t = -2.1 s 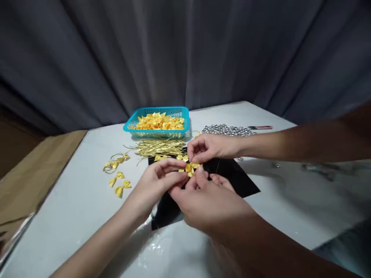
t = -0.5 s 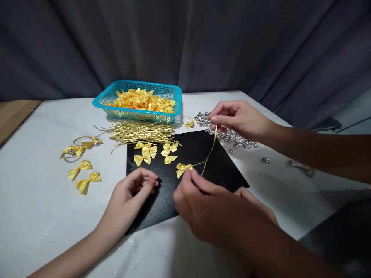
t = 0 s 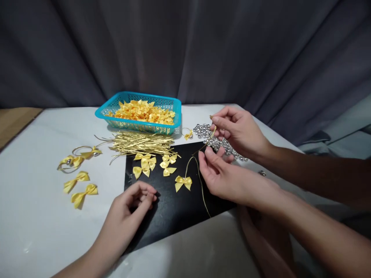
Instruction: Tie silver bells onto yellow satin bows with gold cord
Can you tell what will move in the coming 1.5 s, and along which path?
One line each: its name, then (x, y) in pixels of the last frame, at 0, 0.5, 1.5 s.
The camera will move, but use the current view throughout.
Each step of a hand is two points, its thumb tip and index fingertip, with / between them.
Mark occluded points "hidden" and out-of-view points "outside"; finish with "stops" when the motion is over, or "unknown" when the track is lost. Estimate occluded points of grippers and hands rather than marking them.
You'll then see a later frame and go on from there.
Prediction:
right hand: (213, 118)/(215, 120) (233, 177)/(233, 186) (238, 199)/(237, 201)

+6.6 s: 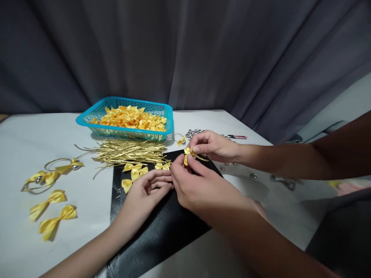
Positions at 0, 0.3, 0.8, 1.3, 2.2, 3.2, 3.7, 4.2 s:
yellow satin bow with bell: (187, 154) (188, 161) (190, 166) (190, 164) (182, 171) (188, 166) (192, 164) (197, 160)
gold cord: (202, 158) (205, 169) (205, 171) (205, 171) (199, 171) hidden hidden hidden
left hand: (175, 187)/(173, 177) (174, 185)/(171, 179) (173, 182)/(170, 181) (172, 181)/(172, 180) (172, 180)/(171, 178) (169, 179)/(170, 179) stops
right hand: (232, 206)/(229, 211) (232, 206)/(232, 209) (233, 205)/(230, 207) (229, 201)/(230, 208) (226, 197)/(225, 208) (240, 206)/(236, 205) (246, 216)/(241, 207) (243, 216)/(241, 208)

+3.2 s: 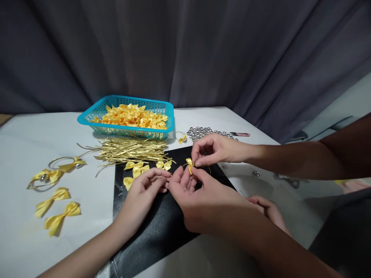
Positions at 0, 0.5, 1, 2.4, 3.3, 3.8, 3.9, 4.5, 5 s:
yellow satin bow with bell: (190, 164) (194, 162) (198, 158) (193, 162) (191, 164) (188, 168) (188, 169) (186, 170) (191, 170)
gold cord: hidden hidden hidden hidden hidden (195, 169) (195, 170) (198, 173) (203, 175)
right hand: (242, 204)/(238, 203) (248, 214)/(244, 205) (246, 214)/(243, 206) (238, 204)/(238, 204) stops

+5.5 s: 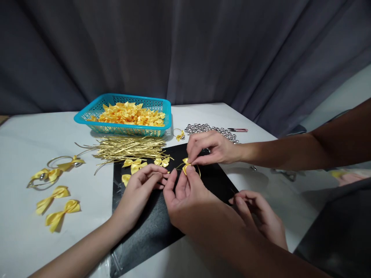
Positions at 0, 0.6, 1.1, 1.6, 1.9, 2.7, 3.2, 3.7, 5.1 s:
gold cord: (198, 170) (197, 168) (199, 170) (199, 168) (200, 172) (204, 182) (204, 182) (200, 182) (195, 182)
left hand: (166, 173)/(168, 174) (167, 171)/(169, 174) (166, 171)/(168, 174) (167, 172)/(168, 174) (166, 171)/(168, 174) (167, 159)/(171, 165) (189, 165)/(185, 169) (192, 168)/(187, 172) (185, 161)/(180, 164)
right hand: (237, 199)/(236, 200) (234, 198)/(234, 199) (236, 198)/(234, 199) (236, 199)/(235, 199) (235, 199)/(235, 199) (264, 204)/(263, 208) (246, 216)/(241, 215) (210, 171)/(206, 173) (210, 178)/(210, 183)

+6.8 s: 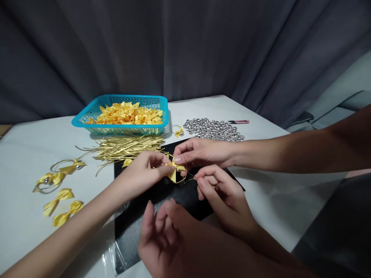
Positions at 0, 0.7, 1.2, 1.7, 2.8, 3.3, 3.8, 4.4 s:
yellow satin bow with bell: (175, 168) (180, 173) (181, 173) (182, 174) (185, 177) (185, 179) stops
gold cord: (185, 180) (186, 185) (188, 184) (188, 184) (193, 186) (194, 185) (195, 189) (194, 186)
left hand: (177, 170)/(173, 175) (184, 178)/(178, 180) (184, 175)/(177, 178) (186, 174)/(178, 180) (186, 177)/(178, 182) (183, 181)/(176, 188) stops
right hand: (197, 180)/(196, 184) (196, 169)/(195, 176) (208, 159)/(200, 158) (202, 171)/(198, 182) (203, 181)/(196, 191) (207, 187)/(201, 192) (211, 186)/(203, 196) (195, 167)/(191, 165)

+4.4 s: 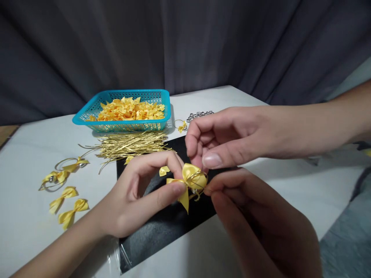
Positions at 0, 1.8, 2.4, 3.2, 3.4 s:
yellow satin bow with bell: (190, 183) (183, 180) (177, 181) stops
gold cord: (199, 188) (186, 182) stops
left hand: (188, 182)/(180, 191) (186, 183)/(175, 185) (182, 180)/(173, 183) stops
right hand: (199, 166)/(195, 163) (191, 172)/(184, 162) (182, 172)/(179, 162) (182, 170)/(179, 161) (185, 170)/(180, 159)

